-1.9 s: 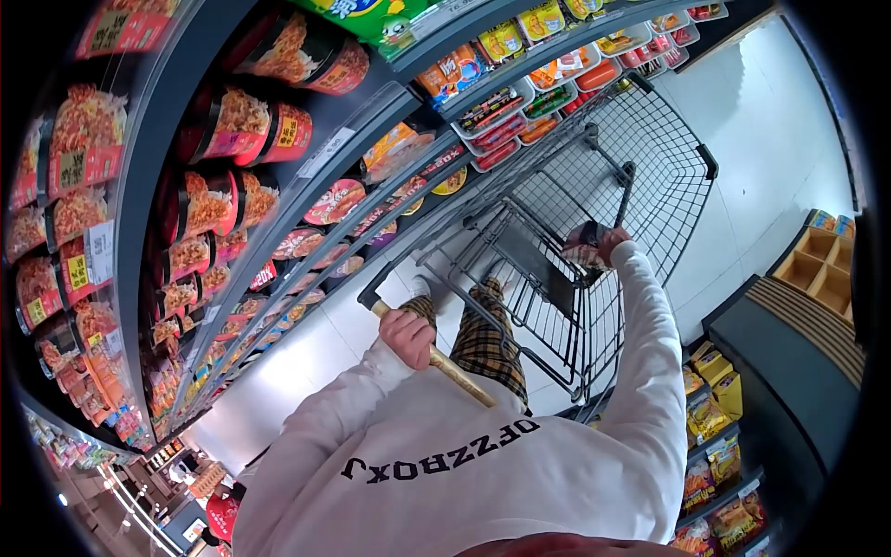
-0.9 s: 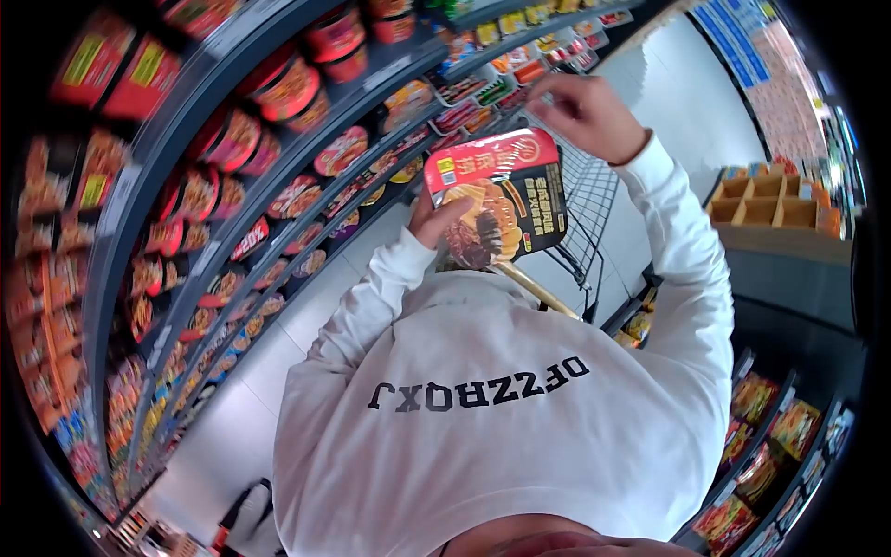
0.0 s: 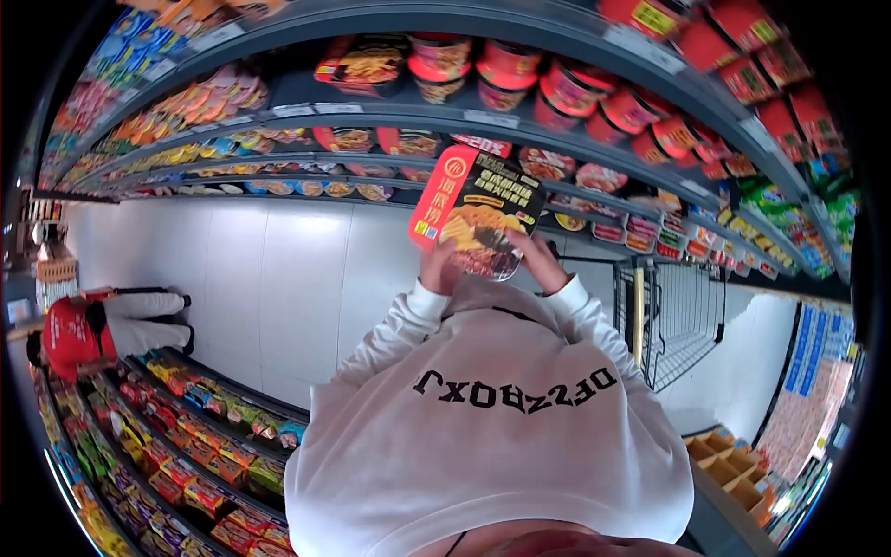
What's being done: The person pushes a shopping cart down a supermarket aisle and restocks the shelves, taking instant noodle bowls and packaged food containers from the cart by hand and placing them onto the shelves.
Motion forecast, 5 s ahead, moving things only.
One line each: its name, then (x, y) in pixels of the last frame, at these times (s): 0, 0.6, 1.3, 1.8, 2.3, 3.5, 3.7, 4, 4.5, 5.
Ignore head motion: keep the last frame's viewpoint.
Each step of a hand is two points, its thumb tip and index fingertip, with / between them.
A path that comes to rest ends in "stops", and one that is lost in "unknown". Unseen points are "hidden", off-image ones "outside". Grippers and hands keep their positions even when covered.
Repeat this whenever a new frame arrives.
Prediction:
wire shopping cart: (668, 317) (668, 317) (668, 317) (668, 317) (667, 318) (672, 383) (675, 387) (685, 386) (689, 402) (683, 409)
red and black hot pot box: (477, 212) (241, 104) (289, 77) (293, 74) hidden hidden hidden hidden hidden hidden
left hand: (451, 239)/(459, 213) (238, 127)/(210, 144) (268, 68)/(255, 74) (271, 83)/(267, 88) (457, 195)/(466, 202) (611, 386)/(611, 384) (613, 399)/(612, 400) (621, 415)/(617, 414) (626, 435)/(620, 436) (610, 461)/(603, 463)
right hand: (510, 230)/(505, 217) (470, 218)/(456, 208) (485, 235)/(474, 231) (530, 258)/(525, 250) (643, 340)/(638, 346) (640, 437)/(652, 432) (645, 442)/(650, 438) (657, 446)/(660, 443) (665, 454)/(667, 453) (649, 470)/(648, 468)

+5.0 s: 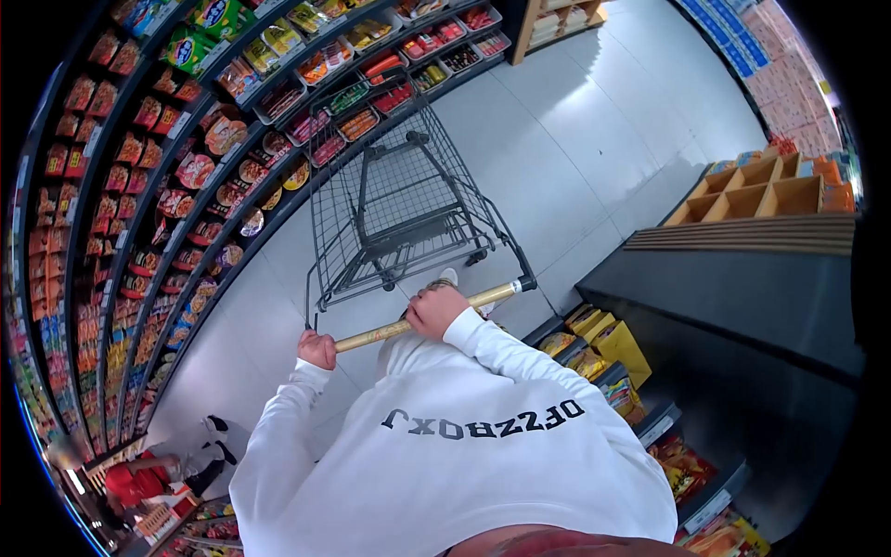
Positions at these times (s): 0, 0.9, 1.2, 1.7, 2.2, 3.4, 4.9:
wire shopping cart: (397, 202) (391, 174) (411, 154) (376, 128) (329, 125) (299, 109) (231, 194)
left hand: (330, 340)/(330, 348) (426, 326)/(432, 329) (459, 287)/(464, 289) (464, 242)/(470, 248) (445, 195)/(452, 202) (418, 143)/(420, 151) (315, 184)/(318, 192)
right hand: (412, 313)/(422, 310) (472, 173)/(478, 176) (466, 128)/(470, 131) (436, 98)/(441, 100) (432, 86)/(429, 82) (394, 70)/(393, 72) (295, 121)/(293, 123)

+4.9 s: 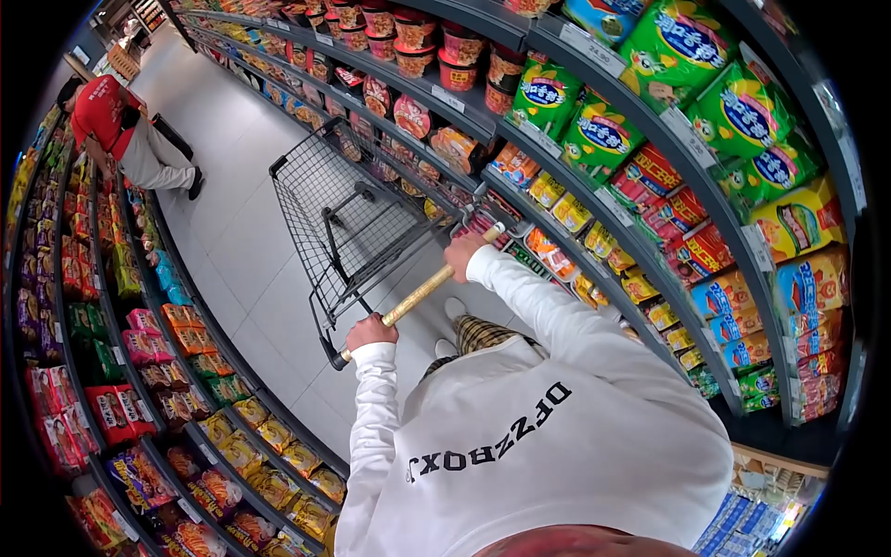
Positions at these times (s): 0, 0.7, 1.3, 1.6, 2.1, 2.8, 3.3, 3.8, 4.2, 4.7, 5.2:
wire shopping cart: (359, 223) (350, 197) (349, 191) (342, 188) (311, 162) (317, 195) (317, 201) (316, 191) (312, 179) (301, 167) (289, 163)
red instant rice cup: (461, 46) (461, 46) (459, 43) (432, 59) (349, 170) (349, 225) (349, 263) (281, 195) stops
left hand: (386, 322)/(379, 325) (377, 310)/(370, 315) (373, 307)/(366, 311) (379, 300)/(371, 298) (313, 174)/(327, 173) (344, 262)/(347, 266) (337, 260)/(339, 267) (328, 252)/(333, 257) (318, 243)/(323, 249) (299, 221)/(299, 232) (316, 233)/(307, 217)
right hand: (460, 272)/(460, 264) (455, 90)/(474, 64) (441, 34)/(470, 31) (403, 74)/(441, 50) (348, 174)/(341, 125) (339, 216)/(347, 213) (346, 249)/(344, 245) (334, 216)/(338, 218) (361, 202)/(371, 207) (330, 183)/(340, 186) (340, 179)/(336, 166)

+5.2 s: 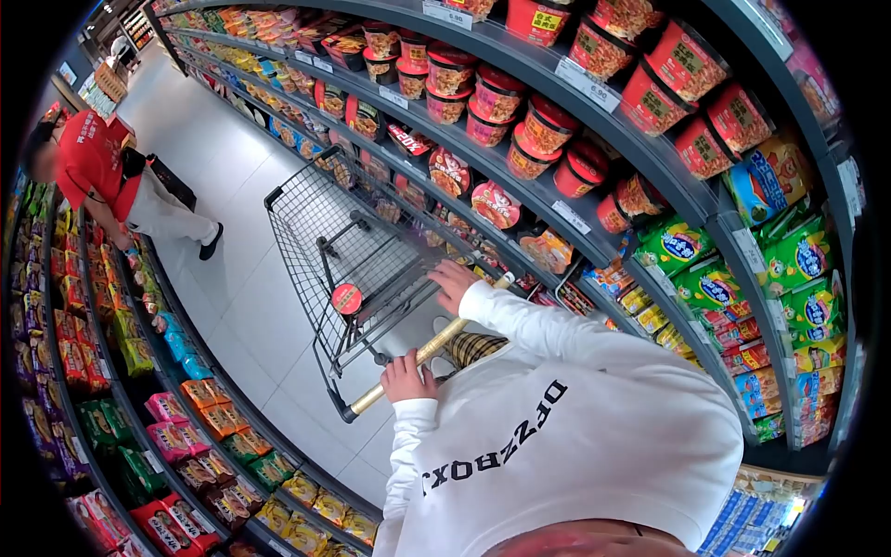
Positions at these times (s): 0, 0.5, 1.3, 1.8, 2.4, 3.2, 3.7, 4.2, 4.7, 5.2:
wire shopping cart: (359, 265) (357, 248) (342, 233) (336, 235) (332, 231) (308, 227) stops
red instant rice cup with yellow label: hidden outside outside outside outside (296, 185) (324, 220) (332, 233) (292, 183) (283, 197)
left hand: (428, 369)/(415, 353) (407, 357)/(399, 361) (371, 323)/(364, 328) (357, 333)/(343, 337) (326, 326)/(324, 317) (271, 192)/(281, 181) (306, 238)/(305, 234) (321, 278)/(304, 270) (300, 191)/(274, 179) (291, 214)/(248, 188)
right hand: (439, 298)/(430, 280) (452, 302)/(458, 299) (427, 216)/(436, 221) outside outside (298, 210)/(321, 167) (323, 205)/(330, 208) (334, 221)/(345, 222) (312, 140)/(299, 181) (307, 142)/(285, 174)

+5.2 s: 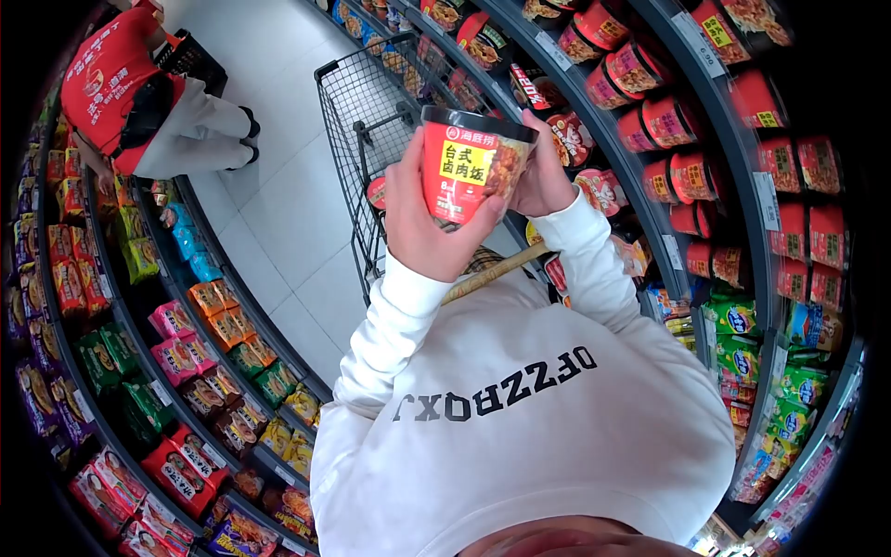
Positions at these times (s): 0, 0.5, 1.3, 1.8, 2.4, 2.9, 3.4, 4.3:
wire shopping cart: (390, 146) (390, 146) (390, 146) (390, 146) (404, 138) (404, 138) (397, 124) (383, 82)
red instant rice cup: (377, 194) (377, 194) (382, 190) (382, 190) (380, 171) stops
red instant rice cup with yellow label: (473, 167) (445, 149) (414, 167) (410, 173) (410, 154) stops
left hand: (493, 204)/(421, 135) (424, 196)/(403, 163) (407, 189)/(397, 182) (409, 204)/(406, 199) (434, 262)/(436, 241) (422, 250)/(416, 226) (422, 209)/(407, 203) (390, 169)/(376, 168)
right hand: (528, 107)/(464, 123) (471, 136)/(458, 123) (421, 169)/(422, 160) (426, 179)/(426, 175) (465, 193)/(466, 195) (485, 232)/(482, 208) (463, 200)/(466, 200) (441, 146)/(439, 141)

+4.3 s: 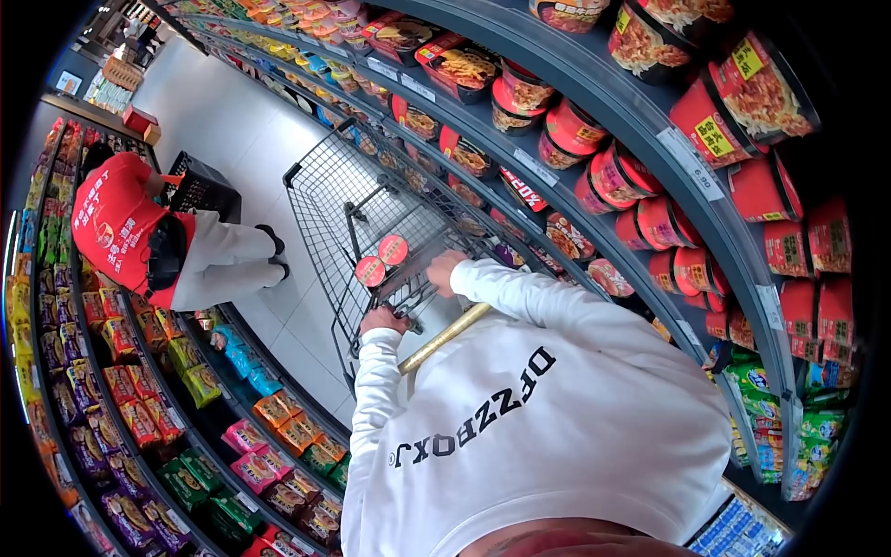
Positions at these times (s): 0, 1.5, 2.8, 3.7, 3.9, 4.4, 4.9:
wire shopping cart: (376, 230) (336, 201) (306, 181) (296, 156) (286, 151) (286, 158) (283, 164)
left hand: (406, 319)/(393, 317) (364, 284)/(355, 286) (336, 265)/(329, 268) (306, 237)/(299, 240) (301, 229)/(293, 233) (299, 227)/(291, 229) (298, 225)/(295, 224)
right hand: (446, 289)/(444, 282) (399, 260)/(403, 247) (379, 233)/(374, 224) (343, 199)/(342, 198) (327, 186)/(324, 185) outside outside

